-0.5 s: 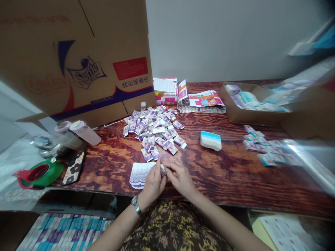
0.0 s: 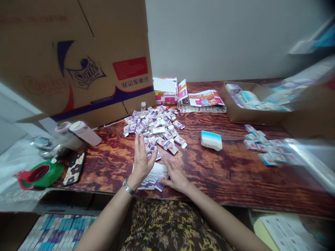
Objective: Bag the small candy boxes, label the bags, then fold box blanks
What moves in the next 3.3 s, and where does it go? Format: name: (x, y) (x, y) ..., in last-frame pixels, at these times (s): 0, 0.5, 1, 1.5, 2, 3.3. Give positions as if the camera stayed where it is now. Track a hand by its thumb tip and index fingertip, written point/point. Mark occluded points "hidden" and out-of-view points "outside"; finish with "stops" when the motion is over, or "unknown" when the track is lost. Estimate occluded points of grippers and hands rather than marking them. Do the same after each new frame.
small purple and white candy box: (151, 162) (138, 154) stops
small purple and white candy box: (161, 183) (166, 173) (166, 168) (163, 170) (163, 168) (150, 155)
left hand: (157, 152)/(145, 137) (166, 181)/(164, 165) (165, 176)/(165, 165) (163, 175)/(159, 157) (162, 174)/(159, 157) (166, 181)/(161, 164)
right hand: (162, 178)/(163, 157) (169, 168)/(167, 160) (169, 173)/(165, 170) (166, 169)/(163, 166) (165, 168)/(163, 164) (167, 169)/(164, 161)

